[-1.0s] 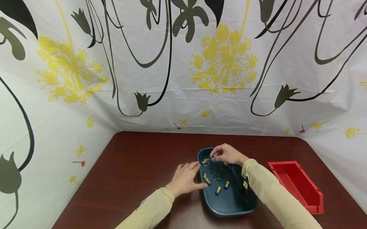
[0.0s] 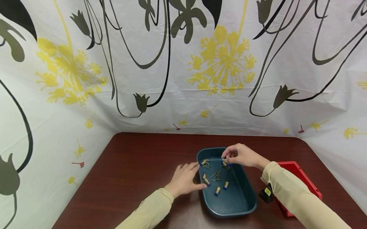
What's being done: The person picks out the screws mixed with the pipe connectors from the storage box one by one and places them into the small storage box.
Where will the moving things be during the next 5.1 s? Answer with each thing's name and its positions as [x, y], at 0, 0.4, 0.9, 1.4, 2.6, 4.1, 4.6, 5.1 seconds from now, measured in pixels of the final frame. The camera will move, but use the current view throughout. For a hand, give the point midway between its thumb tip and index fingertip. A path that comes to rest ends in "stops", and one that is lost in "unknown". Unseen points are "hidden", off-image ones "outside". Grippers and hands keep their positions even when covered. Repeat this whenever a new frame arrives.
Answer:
small metal screw: [223, 159] [229, 158] [237, 156] [250, 157] [283, 169] [283, 183] hidden hidden
right hand: [227, 159] [233, 159] [241, 158] [255, 159] [288, 170] [285, 183] stops

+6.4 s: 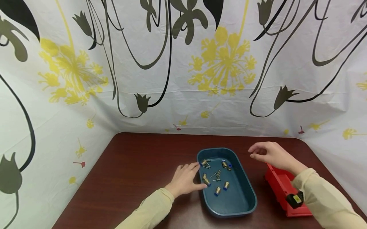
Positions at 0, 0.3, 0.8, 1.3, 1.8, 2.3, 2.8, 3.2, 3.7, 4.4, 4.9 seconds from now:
small metal screw: [213, 176] [213, 176] [213, 176] [213, 176] [213, 176] [213, 175] [212, 175] [212, 175] [211, 169] [216, 165] [223, 163]
right hand: [253, 155] [236, 153] [219, 158] [215, 163] [216, 170] [217, 174] [217, 175] [216, 175] [217, 170] [220, 166] [227, 164]

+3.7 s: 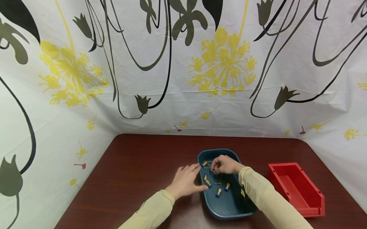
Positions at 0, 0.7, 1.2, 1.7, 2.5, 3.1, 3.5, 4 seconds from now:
small metal screw: [212, 170] [217, 167] [223, 164] [229, 164] [241, 163] [255, 161] [264, 162] [277, 166]
right hand: [218, 171] [221, 167] [228, 165] [233, 166] [246, 164] [260, 163] [269, 163] [281, 167]

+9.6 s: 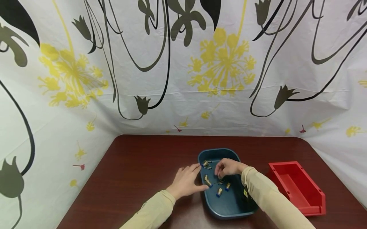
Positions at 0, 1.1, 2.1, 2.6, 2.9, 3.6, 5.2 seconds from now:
small metal screw: hidden [218, 182] [220, 172] [218, 165] [218, 162] [224, 160] hidden
right hand: [221, 176] [221, 183] [222, 172] [222, 165] [223, 163] [228, 161] [225, 174]

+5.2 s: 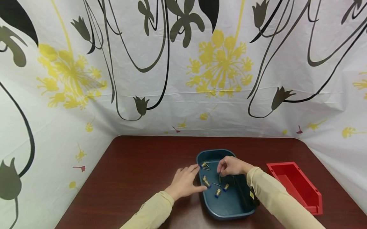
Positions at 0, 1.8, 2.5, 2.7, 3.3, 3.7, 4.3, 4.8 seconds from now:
small metal screw: [216, 184] [215, 184] [215, 180] [214, 177] [216, 168] [221, 163] [231, 160] [242, 159]
right hand: [224, 174] [219, 183] [218, 180] [219, 176] [221, 168] [225, 164] [236, 161] [246, 159]

